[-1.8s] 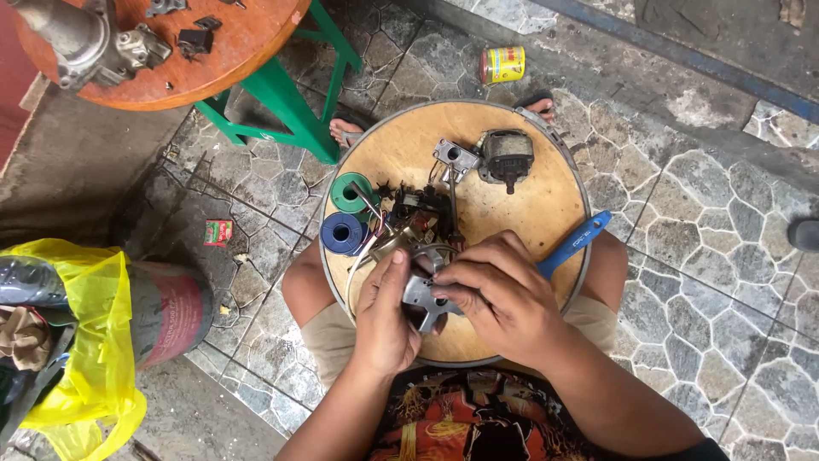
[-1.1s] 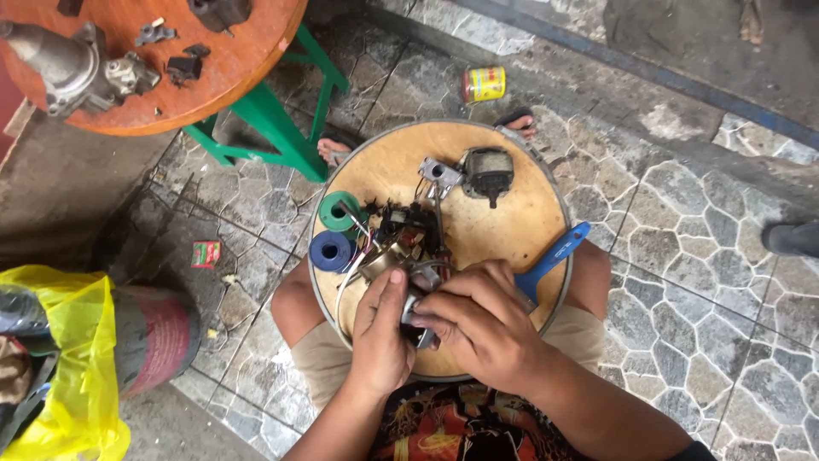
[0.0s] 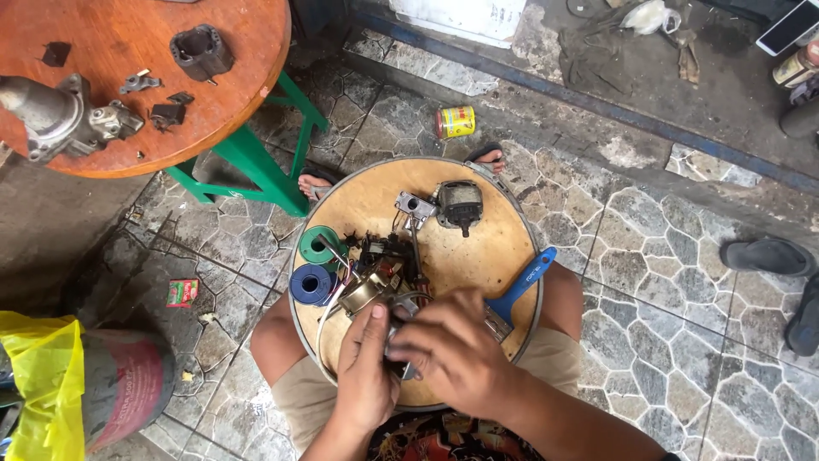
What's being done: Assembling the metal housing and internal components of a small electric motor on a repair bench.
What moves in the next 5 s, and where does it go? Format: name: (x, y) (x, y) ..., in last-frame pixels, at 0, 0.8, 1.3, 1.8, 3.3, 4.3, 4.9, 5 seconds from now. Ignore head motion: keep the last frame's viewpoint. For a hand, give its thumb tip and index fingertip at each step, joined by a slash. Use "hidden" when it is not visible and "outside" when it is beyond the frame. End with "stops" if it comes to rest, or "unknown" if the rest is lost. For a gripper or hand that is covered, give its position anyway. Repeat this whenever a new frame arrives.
left hand: (380, 310)/(407, 322) (363, 310)/(393, 313) (373, 312)/(407, 307) (377, 308)/(405, 315) (367, 311)/(396, 308) (363, 310)/(391, 314) (375, 315)/(395, 327) (361, 313)/(391, 312)
right hand: (395, 356)/(399, 337) (393, 349)/(401, 330) (403, 338)/(404, 317) (398, 342)/(406, 319) (389, 357)/(391, 339) (387, 360)/(398, 337) (392, 349)/(402, 331) (389, 361)/(395, 340)

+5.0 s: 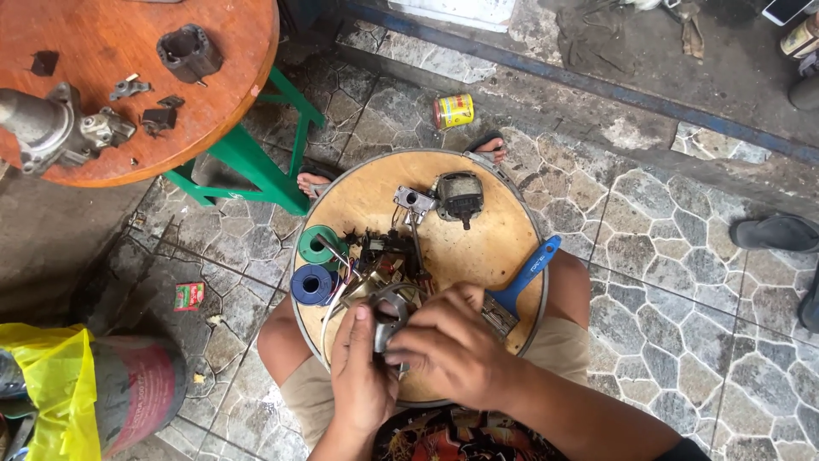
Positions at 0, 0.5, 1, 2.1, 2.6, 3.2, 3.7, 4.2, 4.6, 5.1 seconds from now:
silver spoked motor end housing: (388, 327) (386, 328) (388, 328) (396, 331) (393, 331) (389, 333) (389, 335) (394, 335) (385, 327) (387, 309)
left hand: (361, 312)/(392, 310) (360, 312)/(390, 311) (361, 312)/(392, 312) (374, 316)/(397, 323) (370, 318)/(401, 317) (362, 318)/(396, 312) (365, 317)/(396, 313) (368, 318)/(398, 312) (358, 310)/(392, 307) (377, 309)/(377, 287)
right hand: (392, 360)/(397, 339) (389, 361)/(396, 340) (391, 360)/(399, 338) (390, 357)/(398, 334) (388, 361)/(399, 342) (396, 354)/(403, 333) (397, 351)/(404, 332) (396, 341)/(407, 323) (394, 359)/(397, 337) (425, 312)/(426, 300)

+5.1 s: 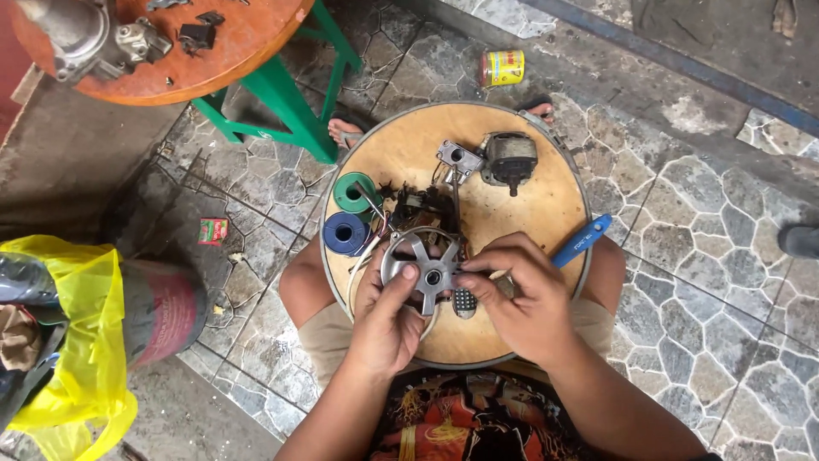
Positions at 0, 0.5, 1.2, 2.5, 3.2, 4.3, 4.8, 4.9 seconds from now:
small folded piece of sandpaper: (500, 283) (487, 286) (477, 293) (495, 277) hidden hidden hidden hidden
left hand: (412, 268)/(412, 245) (413, 265)/(408, 242) (406, 272)/(400, 247) (383, 254)/(404, 231) (404, 258)/(419, 235) (389, 267)/(405, 232) (387, 264)/(405, 232) (381, 262)/(408, 242)
right hand: (464, 277)/(468, 265) (457, 274)/(458, 266) (449, 281)/(448, 275) (452, 283)/(445, 273) (474, 279)/(459, 261) (461, 301)/(443, 275) (470, 284)/(458, 262) (458, 295)/(454, 267)

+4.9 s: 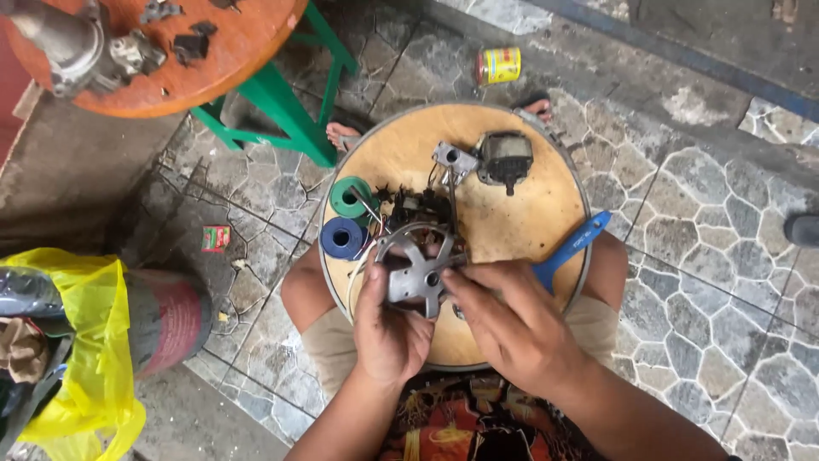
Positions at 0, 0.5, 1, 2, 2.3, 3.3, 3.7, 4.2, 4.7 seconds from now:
silver spoked motor end housing: (420, 269) (415, 271) (411, 265) (416, 260) (426, 265) (428, 283) (419, 298) (412, 308) (421, 327)
small folded piece of sandpaper: hidden hidden hidden hidden hidden hidden (509, 294) (526, 318) (540, 342)
left hand: (378, 268)/(404, 247) (368, 263)/(394, 253) (364, 255)/(394, 242) (365, 253)/(409, 226) (376, 256)/(414, 231) (396, 288)/(412, 273) (380, 297)/(407, 264) (406, 320)/(395, 278) (413, 343)/(397, 312)
right hand: (456, 300)/(450, 272) (452, 307)/(442, 286) (457, 290)/(440, 275) (451, 322)/(435, 303) (451, 311)/(446, 299) (462, 314)/(457, 297) (504, 299)/(504, 281) (531, 336)/(521, 309) (525, 356)/(530, 325)

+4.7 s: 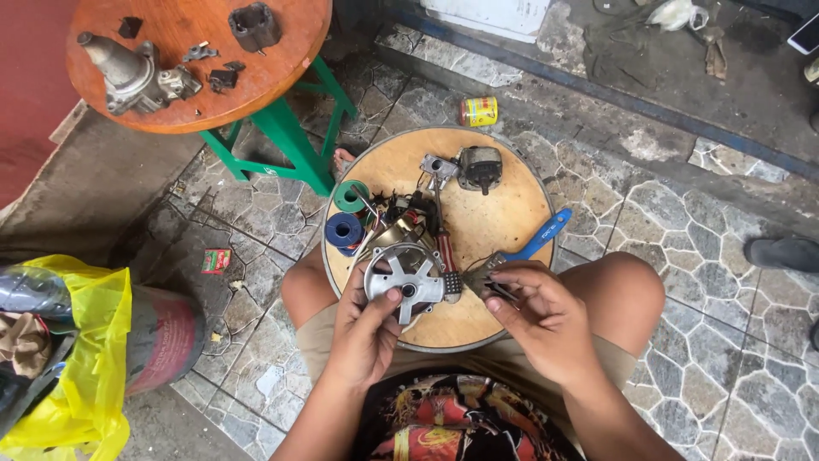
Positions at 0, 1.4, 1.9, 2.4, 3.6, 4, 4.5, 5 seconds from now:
silver spoked motor end housing: (404, 282) (405, 182) (406, 153) (410, 153) (409, 167) (407, 167) (406, 159) (407, 146)
small folded piece of sandpaper: (503, 292) (466, 162) (453, 139) (449, 132) hidden hidden hidden hidden
left hand: (398, 295)/(385, 270) (368, 175)/(388, 165) (406, 166)/(396, 152) (425, 176)/(411, 152) (410, 170)/(413, 152) (368, 159)/(396, 153) (369, 159)/(392, 150) (376, 163)/(393, 155)
right hand: (492, 305)/(494, 278) (462, 171)/(460, 145) (442, 158)/(432, 145) (436, 146)/(421, 136) (445, 150)/(427, 151) (442, 152)/(431, 136) (434, 165)/(419, 156) (418, 178)/(421, 161)

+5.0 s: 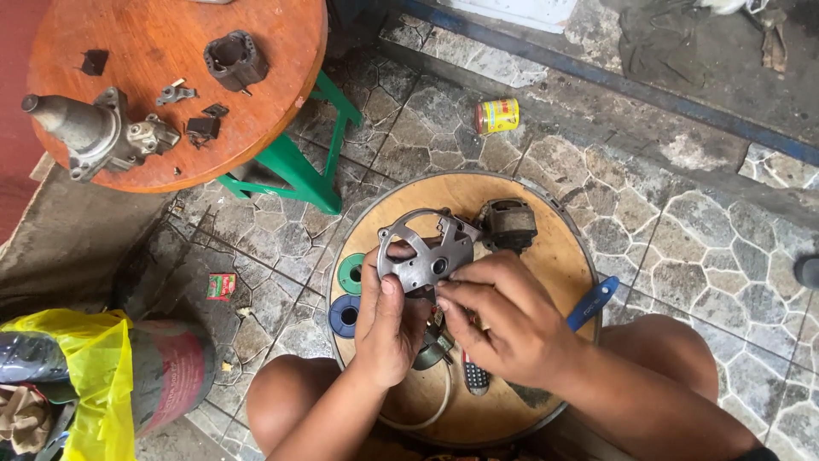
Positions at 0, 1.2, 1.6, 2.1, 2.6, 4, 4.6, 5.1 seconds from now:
silver spoked motor end housing: (426, 252) (428, 257) (428, 255) (430, 256) (435, 255) (440, 268) (449, 287) (452, 298)
small folded piece of sandpaper: hidden (498, 287) (483, 307) (481, 311) hidden (493, 307) (509, 270) (517, 274)
left hand: (388, 283)/(409, 259) (388, 284)/(408, 257) (384, 279)/(407, 254) (390, 278)/(411, 259) (406, 289)/(424, 263) (423, 302)/(441, 277) (432, 308)/(451, 282) (430, 304)/(446, 289)
right hand: (443, 307)/(446, 288) (469, 277)/(467, 270) (460, 292)/(452, 282) (450, 296)/(453, 281) (445, 306)/(448, 287) (458, 287)/(464, 287) (476, 287)/(471, 271) (480, 289)/(473, 272)

